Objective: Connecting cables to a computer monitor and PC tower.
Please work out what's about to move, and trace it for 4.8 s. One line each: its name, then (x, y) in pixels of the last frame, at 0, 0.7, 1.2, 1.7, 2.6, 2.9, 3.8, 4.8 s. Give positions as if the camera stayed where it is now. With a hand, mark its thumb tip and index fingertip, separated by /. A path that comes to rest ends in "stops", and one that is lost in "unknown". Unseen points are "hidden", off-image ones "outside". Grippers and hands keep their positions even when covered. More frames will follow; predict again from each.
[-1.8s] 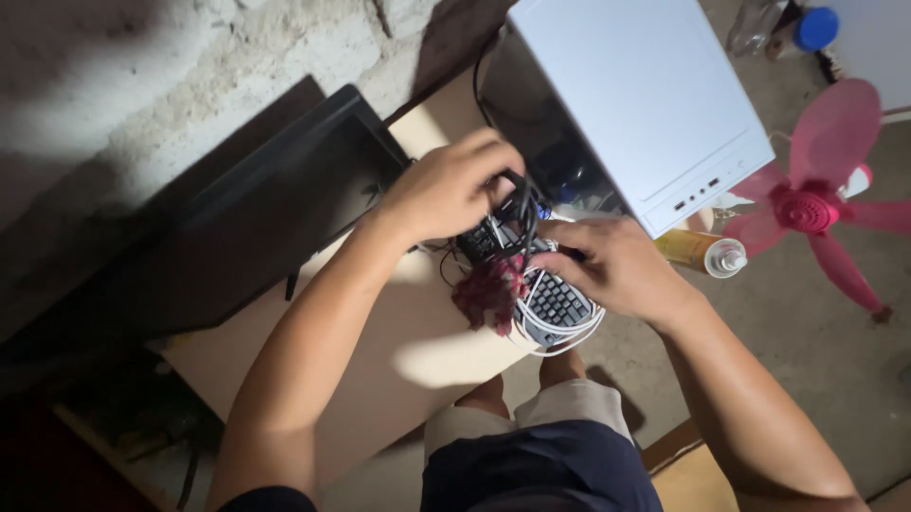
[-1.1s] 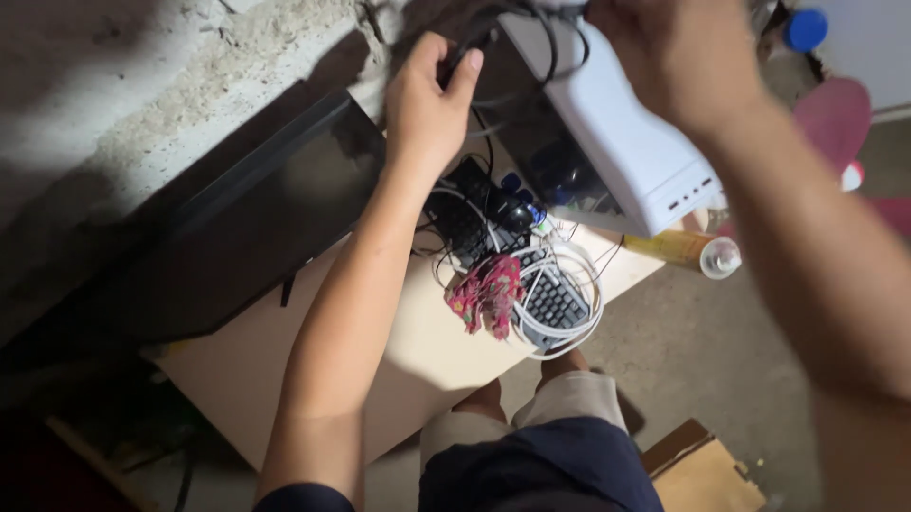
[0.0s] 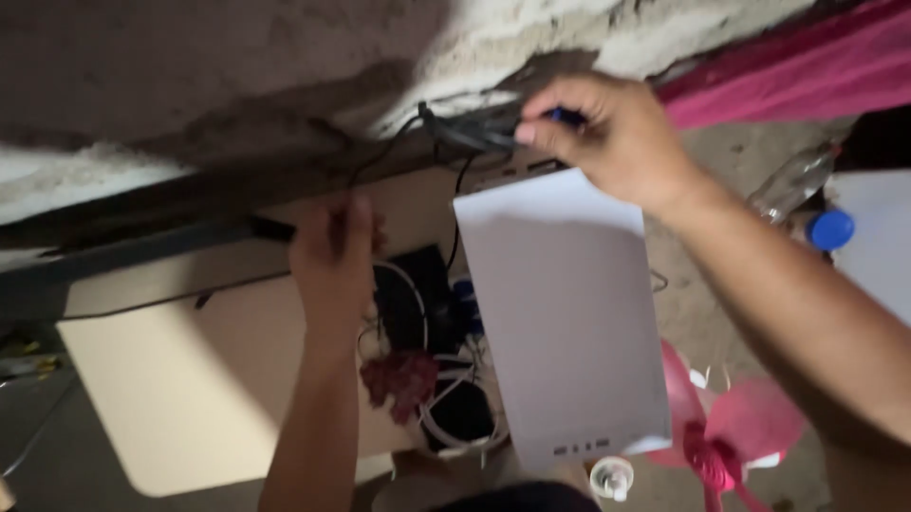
black VGA cable with blue plug: (470, 135) (462, 142) (451, 137) (430, 138) (434, 165) (424, 173) (393, 213) (462, 135)
white PC tower: (562, 316) (562, 316) (567, 327) (559, 324) (570, 350) (564, 332) (529, 314) (522, 320)
left hand: (364, 198)/(364, 193) (505, 146)/(505, 158) (474, 145)/(472, 149) (453, 152)/(458, 147) (439, 200)/(442, 176) (451, 239)/(451, 207) (437, 283)/(435, 249) (542, 167)/(538, 166)
right hand: (522, 136)/(530, 120) (561, 187)/(525, 102) (598, 203)/(630, 138) (593, 255)/(623, 184) (559, 295)/(635, 210) (560, 328)/(648, 238) (557, 391)/(637, 302) (558, 393)/(639, 305)

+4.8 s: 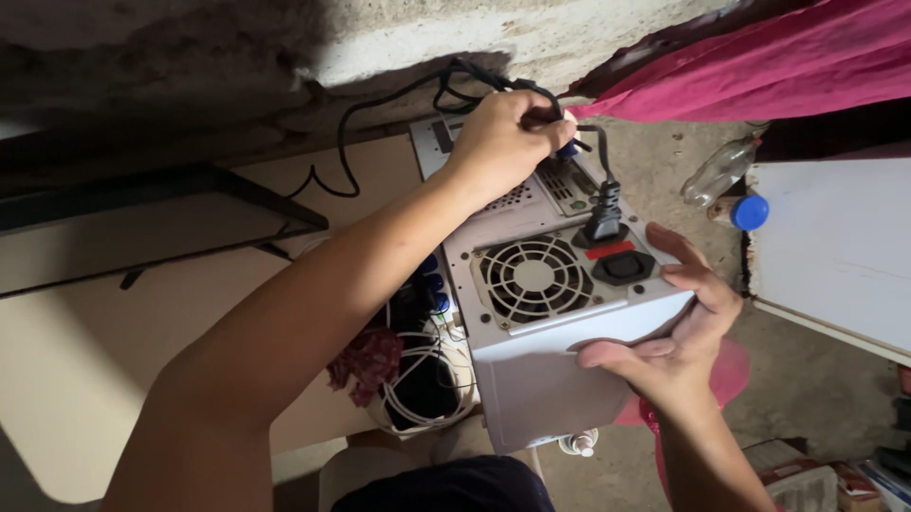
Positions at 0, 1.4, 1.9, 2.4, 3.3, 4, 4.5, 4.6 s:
black VGA cable with blue plug: (491, 82) (530, 80) (529, 83) (531, 90) (539, 89) (563, 94) (600, 179) (606, 189)
white PC tower: (548, 284) (544, 315) (575, 318) (587, 316) (611, 308) (606, 301) (594, 308) (587, 310)
left hand: (573, 130)/(564, 130) (577, 145)/(575, 122) (568, 127)/(559, 123) (560, 136)/(560, 131) (556, 144)/(566, 128) (565, 160)/(577, 135) (604, 265)/(612, 230) (611, 280)/(616, 249)
right hand: (579, 360)/(681, 274) (567, 369)/(672, 294) (566, 362)/(672, 298) (568, 366)/(665, 299) (582, 368)/(675, 300) (583, 369)/(670, 298) (583, 362)/(682, 301) (585, 355)/(682, 300)

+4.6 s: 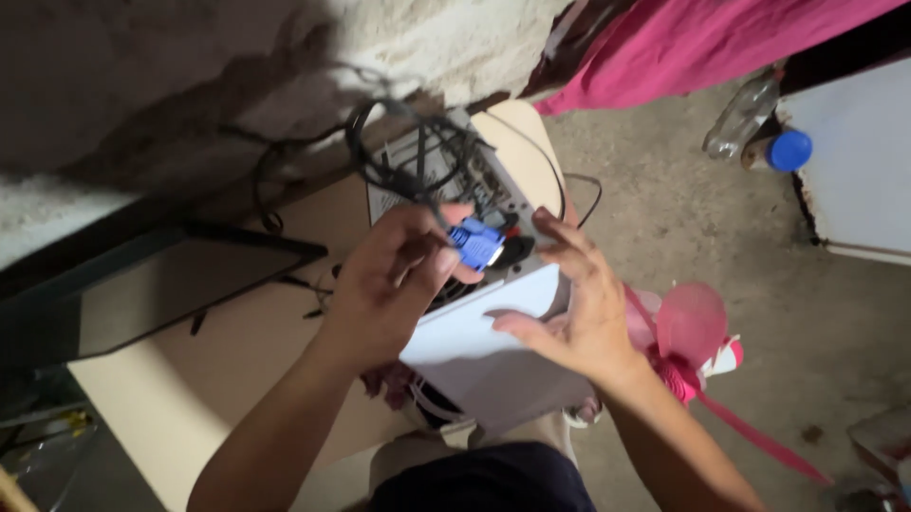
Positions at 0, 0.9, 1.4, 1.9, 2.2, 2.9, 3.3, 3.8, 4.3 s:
black VGA cable with blue plug: (406, 178) (441, 210) (438, 202) (433, 204) (433, 204) (431, 211) (415, 210) (380, 183) (355, 143)
left hand: (445, 253)/(451, 223) (489, 275)/(494, 253) (509, 268)/(522, 250) (493, 261)/(502, 245) (494, 258)/(500, 252) (479, 284)/(498, 224) (481, 275)/(493, 244) (407, 223)/(430, 197) (423, 200)/(421, 178)
right hand: (493, 326)/(551, 247) (520, 283)/(531, 258) (512, 286)/(530, 264) (507, 282)/(526, 262) (508, 283)/(527, 263) (516, 281)/(529, 262) (512, 285)/(526, 262) (462, 351)/(504, 274) (466, 351)/(513, 273)

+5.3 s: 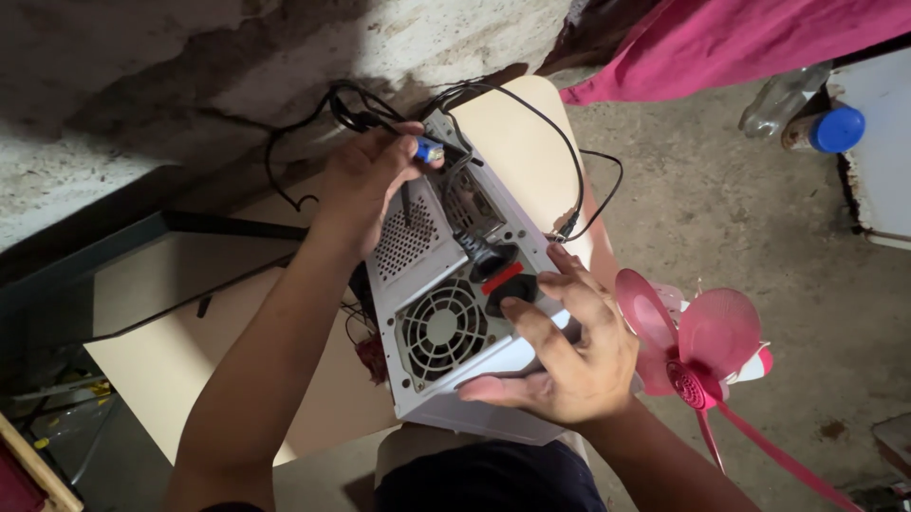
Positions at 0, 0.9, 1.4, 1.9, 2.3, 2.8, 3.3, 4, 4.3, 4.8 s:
black VGA cable with blue plug: (363, 117) (349, 122) (366, 113) (356, 131) (330, 130) (309, 138) (382, 105) (378, 114) stops
white PC tower: (467, 284) (457, 289) (458, 291) (455, 294) (456, 295) (451, 293) (460, 286) (467, 286) stops
left hand: (407, 141)/(418, 132) (382, 145)/(391, 149) (439, 157)/(421, 166) (417, 166)/(400, 187) (340, 161)/(361, 153) (313, 173)/(349, 135) (451, 155)/(442, 141) (451, 168)/(452, 144) (444, 159)/(448, 141) (432, 161)/(429, 155)

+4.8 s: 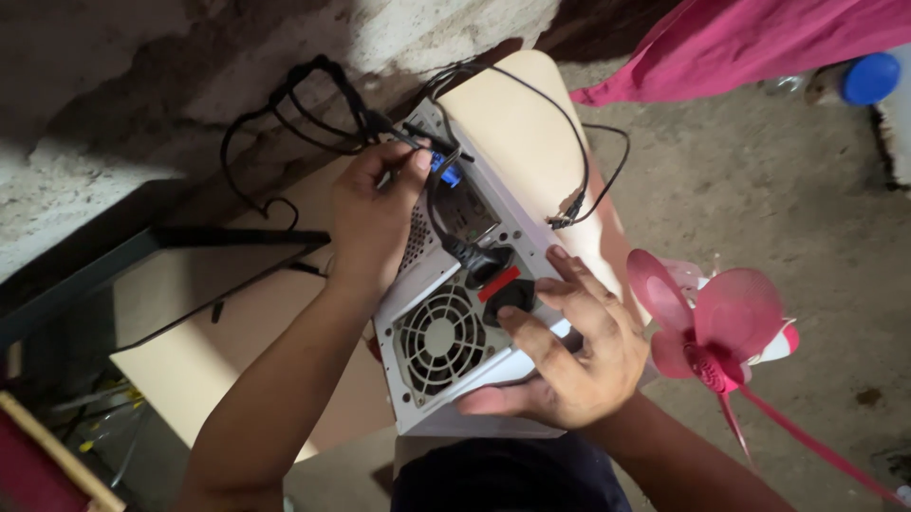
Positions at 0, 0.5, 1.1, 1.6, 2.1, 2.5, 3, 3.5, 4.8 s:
black VGA cable with blue plug: (363, 117) (373, 105) (372, 96) (388, 81) (389, 86) (378, 86) (390, 95) (385, 96) (398, 98)
white PC tower: (467, 292) (464, 288) (467, 285) (473, 274) (473, 273) (469, 275) (467, 284) stops
left hand: (423, 158)/(420, 152) (426, 151)/(419, 147) (430, 137)/(423, 142) (444, 125)/(429, 128) (442, 130)/(434, 133) (434, 134)/(434, 136) (437, 135)/(431, 141) (436, 137)/(427, 142) (441, 144)/(456, 136)
right hand: (462, 412)/(514, 320) (445, 388)/(504, 303) (442, 380)/(507, 293) (440, 361)/(514, 283) (438, 354)/(512, 280) (434, 356)/(506, 284) (437, 359)/(510, 288) (438, 364)/(511, 291) (448, 363)/(520, 292)

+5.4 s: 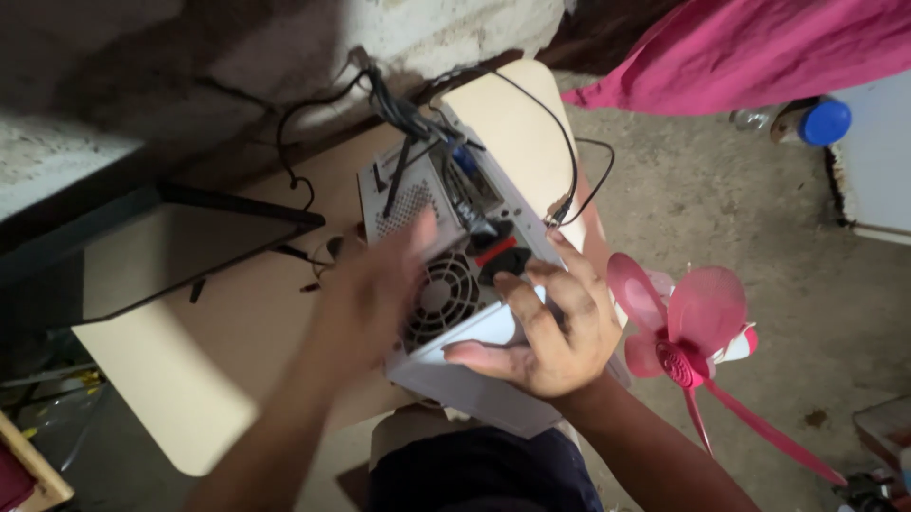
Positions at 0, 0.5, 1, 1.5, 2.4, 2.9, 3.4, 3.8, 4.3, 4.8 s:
black VGA cable with blue plug: (399, 111) (399, 111) (404, 92) (430, 73) (446, 64) (443, 62) (443, 61) (444, 59) (448, 71) (445, 64)
white PC tower: (467, 270) (397, 294) (353, 295) (336, 275) (339, 275) (337, 276) (338, 277) stops
left hand: (422, 246)/(427, 213) (450, 385)/(427, 310) (412, 379)/(393, 307) (396, 375)/(379, 302) (399, 382)/(382, 307) (398, 389)/(379, 312) (399, 391)/(380, 315) (400, 394)/(382, 315) (407, 386)/(390, 311) (407, 384)/(388, 308)
right hand: (443, 348)/(510, 284) (468, 355)/(490, 305) (336, 171)/(353, 159) (399, 152)/(417, 140) (406, 150)/(441, 133) (383, 159)/(441, 137) (391, 156)/(438, 133) (379, 157)/(427, 132) (405, 158)/(446, 136) (416, 146)/(444, 139)

